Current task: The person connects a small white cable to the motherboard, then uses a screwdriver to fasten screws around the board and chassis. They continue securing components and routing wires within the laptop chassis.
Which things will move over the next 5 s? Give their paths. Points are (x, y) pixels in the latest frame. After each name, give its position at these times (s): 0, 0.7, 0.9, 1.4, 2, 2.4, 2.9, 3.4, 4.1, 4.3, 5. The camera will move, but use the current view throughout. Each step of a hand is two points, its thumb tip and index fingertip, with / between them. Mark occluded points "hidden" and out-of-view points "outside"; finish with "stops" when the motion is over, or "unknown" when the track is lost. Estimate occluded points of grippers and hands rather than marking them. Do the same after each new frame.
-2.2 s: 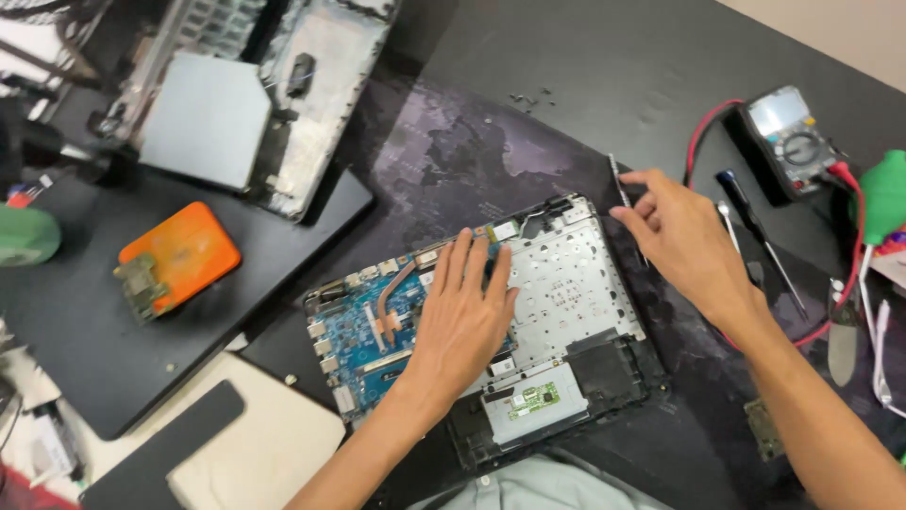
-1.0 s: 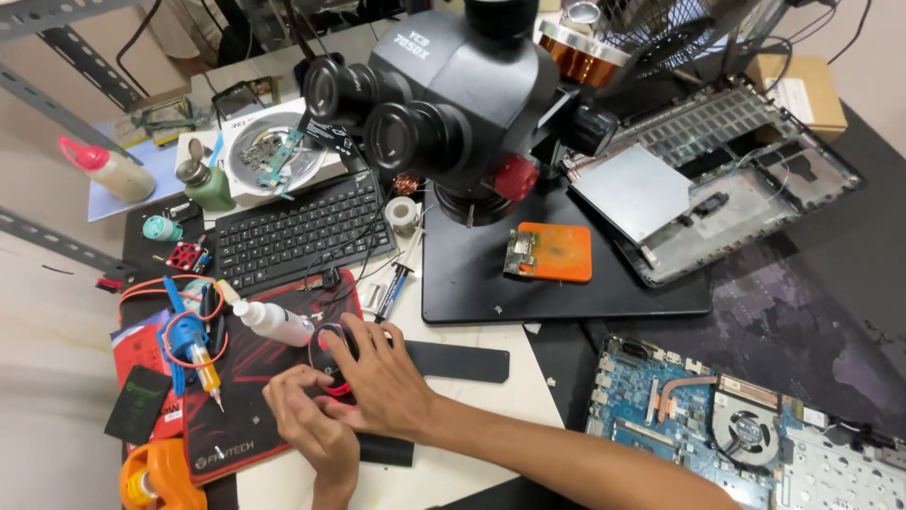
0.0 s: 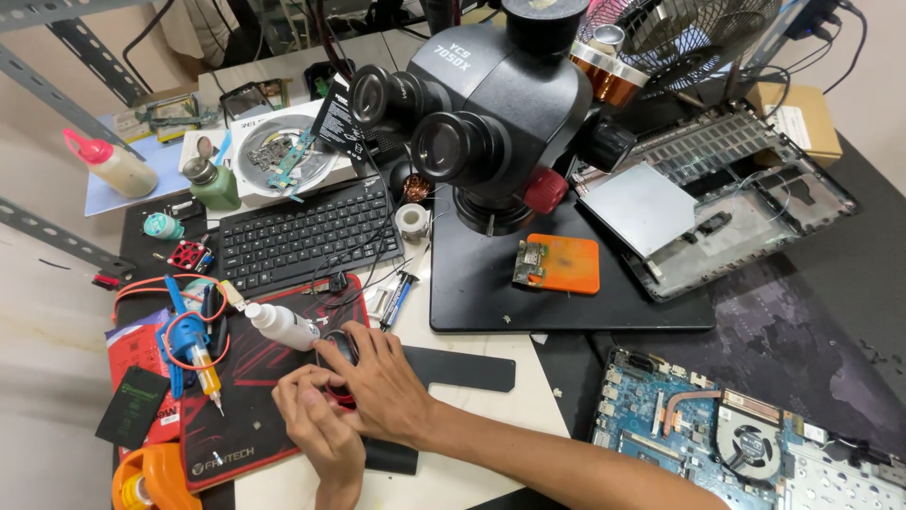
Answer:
black computer mouse: (337, 358) (358, 355) stops
left hand: (312, 389)/(339, 384) (334, 373)/(349, 380) (429, 378)/(435, 387) (657, 360)/(669, 324) (649, 342)/(648, 338) (653, 354)/(655, 344) (649, 359)/(652, 350) (642, 357)/(644, 350) (660, 362)/(658, 352) (653, 360)/(655, 350) (652, 359)/(654, 346)
right hand: (325, 409)/(321, 342) (511, 413)/(513, 372) (679, 367)/(676, 350) (693, 387)/(686, 366) (699, 389)/(692, 369) (691, 376)/(684, 355) (678, 363)/(672, 340) (701, 357)/(697, 337) (692, 373)/(682, 352) (692, 380)/(681, 357) (700, 393)/(673, 365)

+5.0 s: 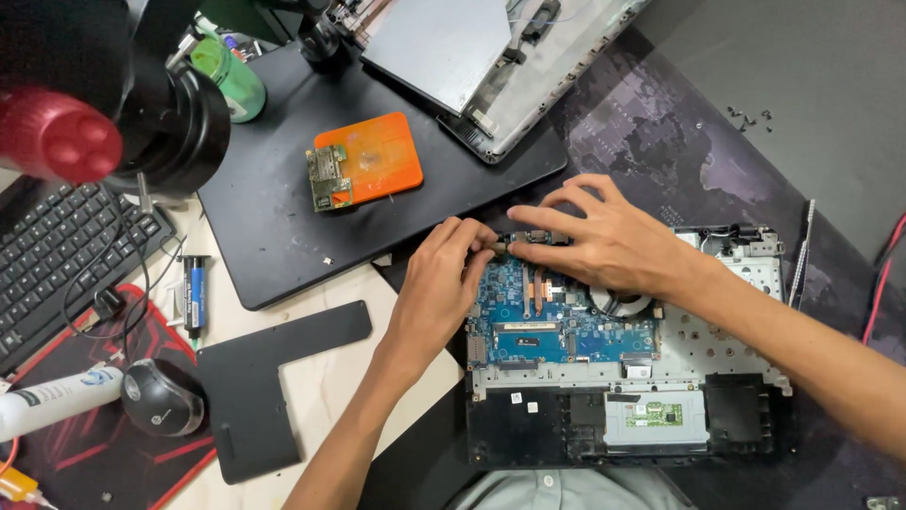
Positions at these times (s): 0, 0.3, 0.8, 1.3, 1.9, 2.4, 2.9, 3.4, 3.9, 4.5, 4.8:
left hand: (489, 255)/(487, 239) (489, 263)/(488, 246) (487, 262)/(482, 249) (489, 258)/(485, 250) (480, 259)/(474, 254) (476, 296)/(474, 271) (480, 313)/(486, 274) stops
right hand: (549, 267)/(515, 250) (549, 267)/(517, 245) (517, 274)/(512, 245) (511, 272)/(509, 251) (500, 257)/(511, 246) (496, 260)/(511, 252) (501, 264)/(513, 252) (490, 267)/(505, 249) (507, 261)/(506, 256) (506, 267)/(503, 261) (527, 267)/(514, 256)

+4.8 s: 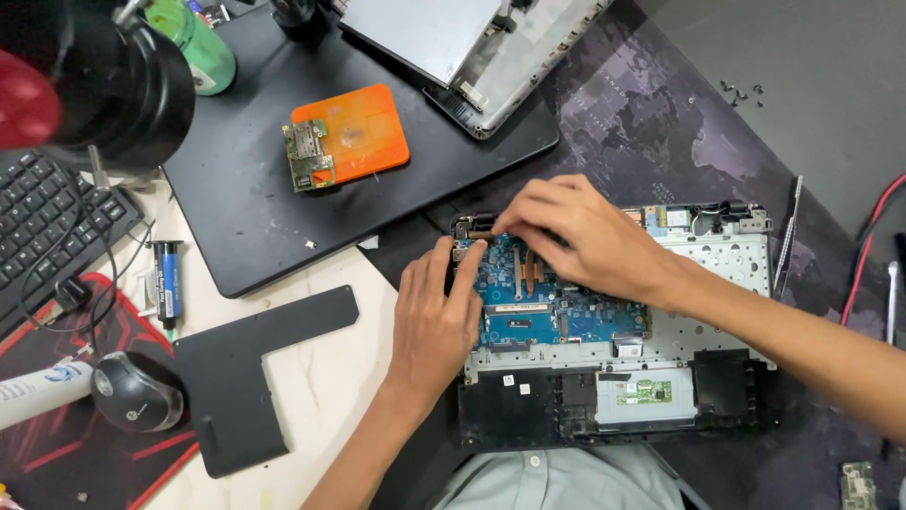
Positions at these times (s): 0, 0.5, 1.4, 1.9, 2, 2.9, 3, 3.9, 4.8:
right hand: (518, 242)/(505, 231) (524, 270)/(497, 244) (535, 276)/(489, 253) (534, 274)/(486, 249) (538, 281)/(489, 254) (547, 279)/(508, 255) (554, 258)/(514, 228) (625, 217)/(597, 202) (724, 325)/(712, 294)

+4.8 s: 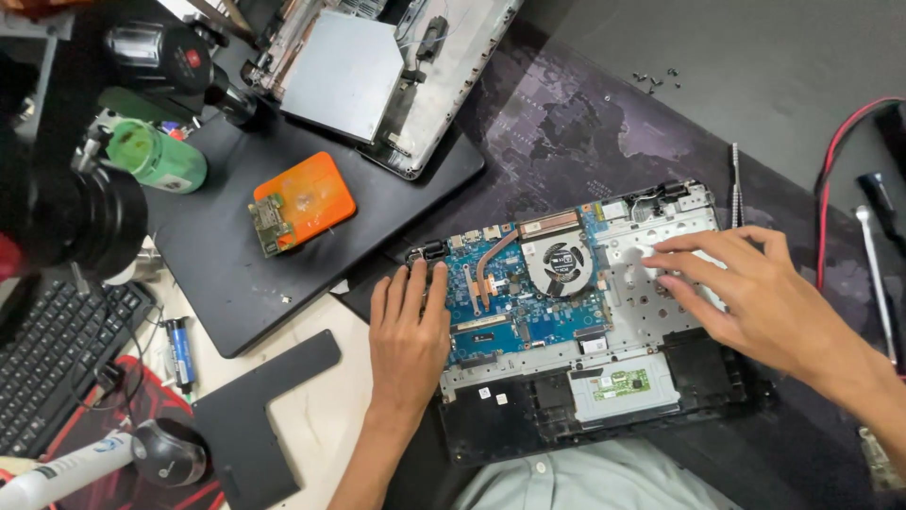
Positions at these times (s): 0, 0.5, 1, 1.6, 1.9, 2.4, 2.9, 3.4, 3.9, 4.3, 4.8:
open laptop chassis with blue motherboard: (578, 323) (578, 323) (579, 319) (603, 309) (613, 311) (609, 289) stops
black laptop speaker with white wire: (432, 38) (432, 38) (432, 38) (432, 38) (432, 38) (432, 38) (458, 26) (494, 10) (525, 88) (560, 175) (500, 302)
black laptop speaker with white wire: hidden hidden hidden hidden hidden hidden hidden hidden hidden (504, 200) (585, 170)
left hand: (436, 306)/(436, 266) (438, 304)/(440, 263) (446, 330)/(426, 280) (478, 324)/(470, 281) (489, 309)/(493, 265) (440, 240)/(445, 197) (436, 233)/(442, 199) (440, 226)/(445, 200) (432, 221)/(438, 194) (492, 232)/(472, 184) (482, 300)/(498, 289)
right hand: (668, 294)/(650, 265) (685, 292)/(669, 259) (756, 271)/(754, 233) (778, 281)/(794, 250) (753, 317)/(783, 272) (716, 266)/(739, 211) (420, 46)/(386, 0) outside unknown

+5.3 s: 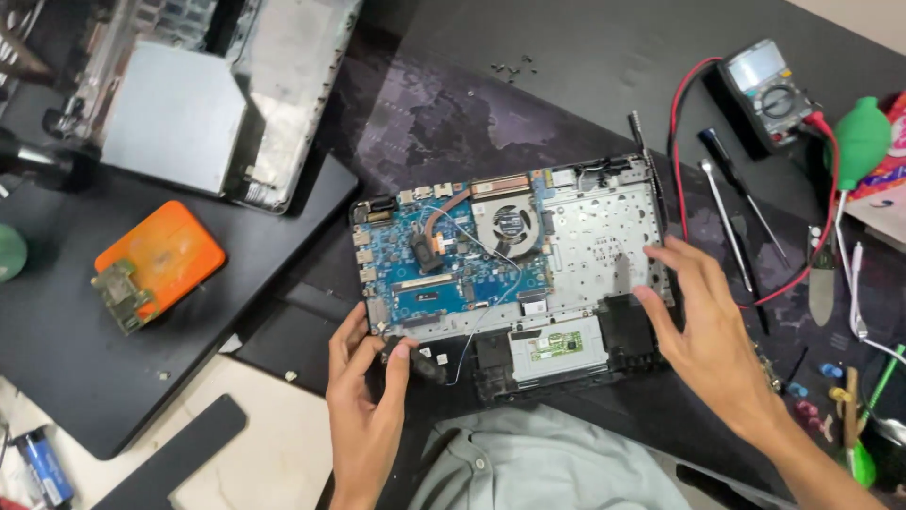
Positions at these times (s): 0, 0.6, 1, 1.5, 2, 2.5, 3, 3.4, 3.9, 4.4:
open laptop chassis with blue motherboard: (517, 283) (544, 243) (553, 228) stops
black laptop speaker with white wire: (416, 360) (436, 274) (423, 254) (415, 289) (421, 299) (418, 310) (405, 311) (403, 304) (406, 302) (409, 297)
left hand: (400, 346)/(403, 332) (427, 262)/(430, 257) (404, 236)/(409, 220) (411, 261)/(396, 236) (431, 299)/(404, 300) (426, 307)/(408, 302) (414, 301)/(395, 293) (398, 327)/(398, 292) (388, 315)/(398, 290) (386, 307)/(394, 281)
right hand: (639, 292)/(650, 249) (665, 309)/(691, 273) (675, 288)/(708, 250) (628, 257)/(632, 241) (564, 272)/(560, 265) (552, 285)/(547, 278) (550, 284)/(547, 278) (550, 286)/(547, 280) (504, 329)/(495, 319) (502, 280)/(484, 261)

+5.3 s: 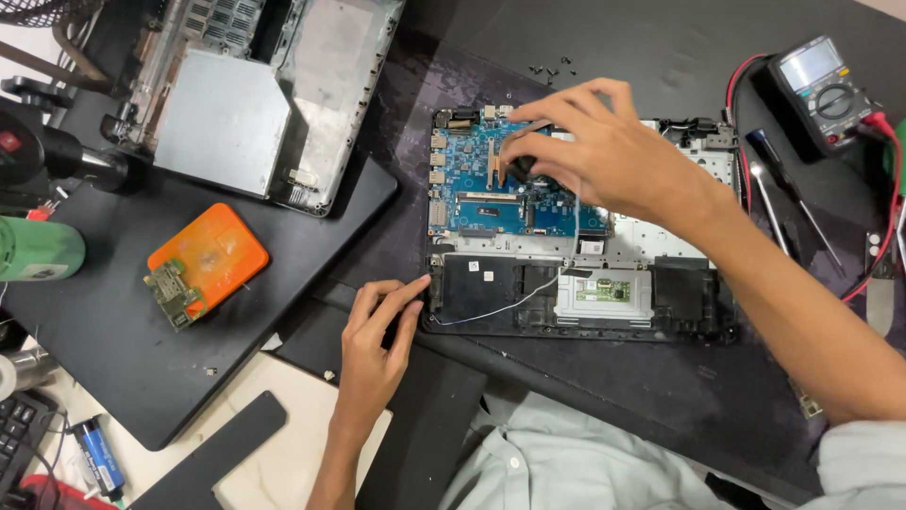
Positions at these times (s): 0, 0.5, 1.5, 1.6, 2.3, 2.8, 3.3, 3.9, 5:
metal tweezers: (735, 149) (735, 149) (735, 149) (735, 149) (735, 149) (735, 149) (735, 149) (756, 136) (803, 143)
black laptop speaker with white wire: (521, 167) (659, 256) (652, 251) stops
left hand: (419, 306)/(423, 278) (427, 310)/(428, 279) (430, 251)/(436, 235) (429, 250)/(434, 234) stops
right hand: (545, 179)/(516, 168) (660, 286)/(656, 234) (756, 203)/(768, 177) (756, 205)/(767, 177) (772, 186)/(782, 168) (763, 174)/(770, 160) (766, 165)/(771, 160) (764, 176)/(774, 157) (767, 146)/(759, 132)

